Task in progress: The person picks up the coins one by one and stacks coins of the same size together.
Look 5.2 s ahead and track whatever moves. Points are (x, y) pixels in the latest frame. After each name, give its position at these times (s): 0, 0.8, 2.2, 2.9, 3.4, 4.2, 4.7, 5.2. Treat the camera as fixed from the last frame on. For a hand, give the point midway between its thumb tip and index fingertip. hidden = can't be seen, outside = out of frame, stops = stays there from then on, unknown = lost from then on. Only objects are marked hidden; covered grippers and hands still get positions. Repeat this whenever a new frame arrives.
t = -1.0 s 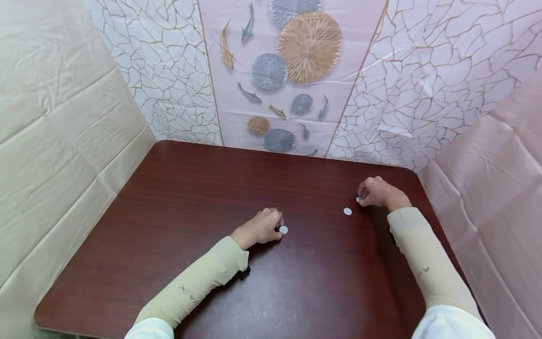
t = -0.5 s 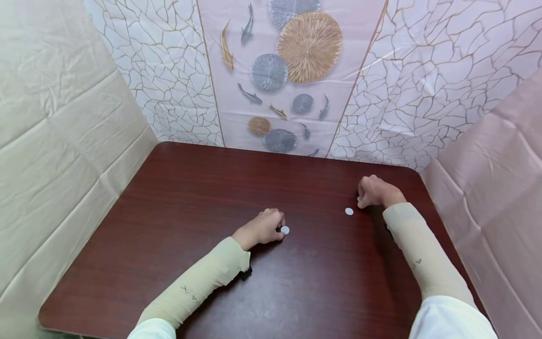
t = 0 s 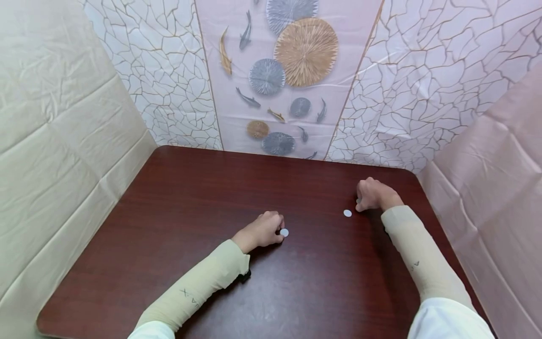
small silver coin: (358, 201) (357, 213) (318, 236) (315, 236) (315, 235) (315, 236) hidden hidden
small silver coin: (284, 233) (284, 233) (284, 233) (284, 233) (285, 231) (309, 232) (315, 235) (315, 235)
left hand: (288, 233) (289, 234) (288, 234) (288, 233) (294, 229) (313, 235) (316, 237) (318, 236)
right hand: (365, 204) (363, 215) (325, 235) (321, 235) (321, 235) (322, 236) (324, 235) (327, 231)

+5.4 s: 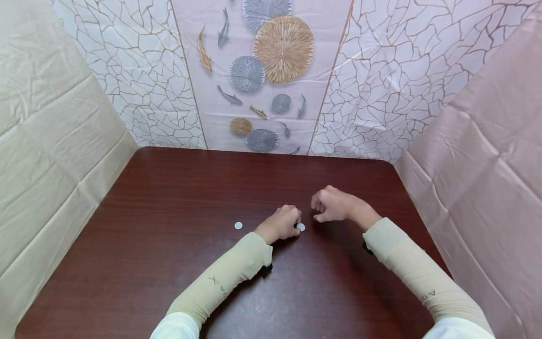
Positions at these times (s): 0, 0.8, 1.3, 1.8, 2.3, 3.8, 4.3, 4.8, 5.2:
small silver coin: (331, 204) (331, 204) (331, 204) (329, 203) (329, 203) (310, 222) (305, 226) (302, 225) (300, 226)
right hand: (319, 212) (334, 201) (334, 203) (335, 205) (335, 204) (316, 224) (311, 228) stops

